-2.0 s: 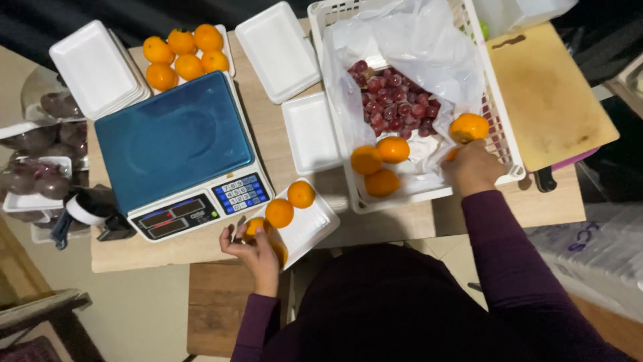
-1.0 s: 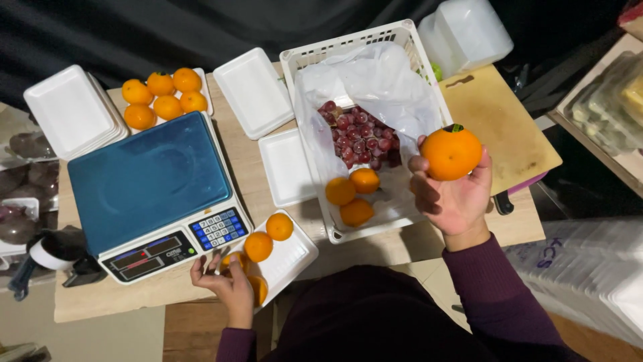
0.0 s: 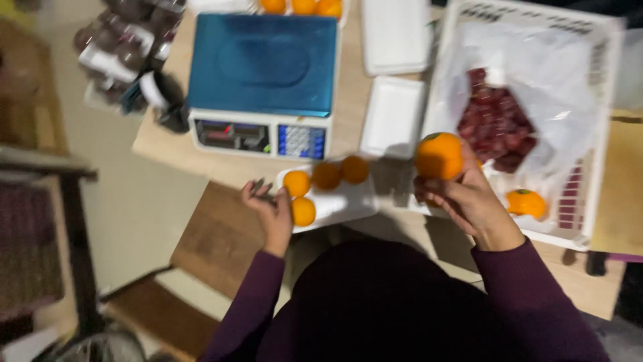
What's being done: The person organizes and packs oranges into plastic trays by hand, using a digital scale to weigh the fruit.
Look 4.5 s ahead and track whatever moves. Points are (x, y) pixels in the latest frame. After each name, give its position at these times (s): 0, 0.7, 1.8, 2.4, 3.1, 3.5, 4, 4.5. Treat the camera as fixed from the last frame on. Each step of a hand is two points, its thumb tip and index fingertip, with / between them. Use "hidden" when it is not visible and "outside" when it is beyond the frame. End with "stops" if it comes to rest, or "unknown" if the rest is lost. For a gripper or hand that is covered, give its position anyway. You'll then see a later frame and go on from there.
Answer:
orange with green stem: (440, 157) (331, 207) stops
orange: (441, 195) (441, 195) (593, 196) (528, 181) (502, 196) hidden hidden hidden
orange: (465, 169) (465, 169) (465, 169) (465, 169) (481, 166) (491, 164) (444, 196) (440, 192)
orange: (453, 165) (453, 165) (453, 165) (453, 165) (453, 165) (453, 165) (453, 165) (489, 167)
left hand: (280, 191)/(249, 185) (268, 211)/(240, 206) (298, 184)/(276, 173) (292, 187)/(265, 179) (290, 190)/(263, 183) (288, 195)/(261, 187) (295, 187)/(268, 177) (292, 189)/(265, 180)
right hand: (426, 182)/(436, 143) (347, 215)/(351, 192) (634, 210)/(568, 176) (517, 194)/(542, 170) (427, 184)/(434, 153) (516, 152)/(484, 157) (464, 183)/(464, 183) (493, 166)/(486, 163)

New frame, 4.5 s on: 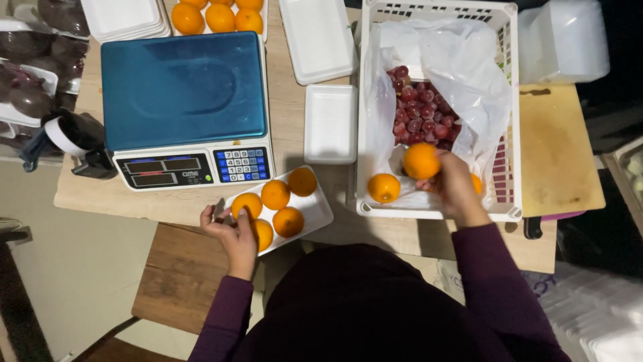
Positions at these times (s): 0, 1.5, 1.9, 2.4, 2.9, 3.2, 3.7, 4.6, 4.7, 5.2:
orange: hidden (431, 183) (504, 169) (517, 166) (484, 171) (329, 221) (314, 208) (314, 210) (313, 212) (310, 217)
orange: (421, 161) (399, 161) stops
left hand: (242, 212)/(210, 209) (244, 210)/(218, 202) (250, 204)/(225, 197) (249, 206)/(222, 199) (247, 205)/(213, 202) (243, 214)/(208, 211) (235, 240)/(197, 233) (232, 225)/(211, 230) (225, 224)/(209, 230) (215, 218)/(210, 223)
right hand: (427, 156)/(422, 154) (422, 194)/(437, 168) (522, 177)/(510, 155) (526, 175)/(500, 162) (509, 179)/(459, 170) (329, 240)/(334, 196) (321, 226)/(325, 192) (306, 211)/(320, 184) (311, 198)/(322, 182) (308, 197)/(311, 193)

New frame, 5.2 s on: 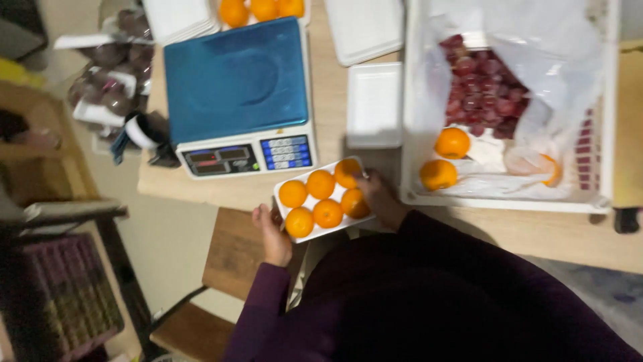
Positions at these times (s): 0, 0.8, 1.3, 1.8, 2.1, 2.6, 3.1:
white foam tray of oranges: (323, 199) (312, 189) (369, 123) (449, 128) (441, 89) outside outside
orange with green stem: (328, 213) (316, 206) (368, 147) (438, 149) (432, 111) (336, 13) outside
orange: (355, 202) (352, 194) (417, 157) (475, 183) (472, 144) (371, 49) (346, 17)
empty white foam trays: (365, 29) (365, 29) (365, 29) outside outside outside outside
left hand: (264, 203)/(260, 207) (223, 197)/(232, 188) (267, 78)/(263, 68) (338, 37)/(316, 23) (321, 16)/(306, 3) (154, 20)/(130, 16) (146, 21)/(122, 20)
right hand: (353, 182)/(357, 177) (348, 157)/(346, 155) (436, 93)/(424, 101) (529, 131)/(506, 124) (515, 87)/(495, 90) outside outside

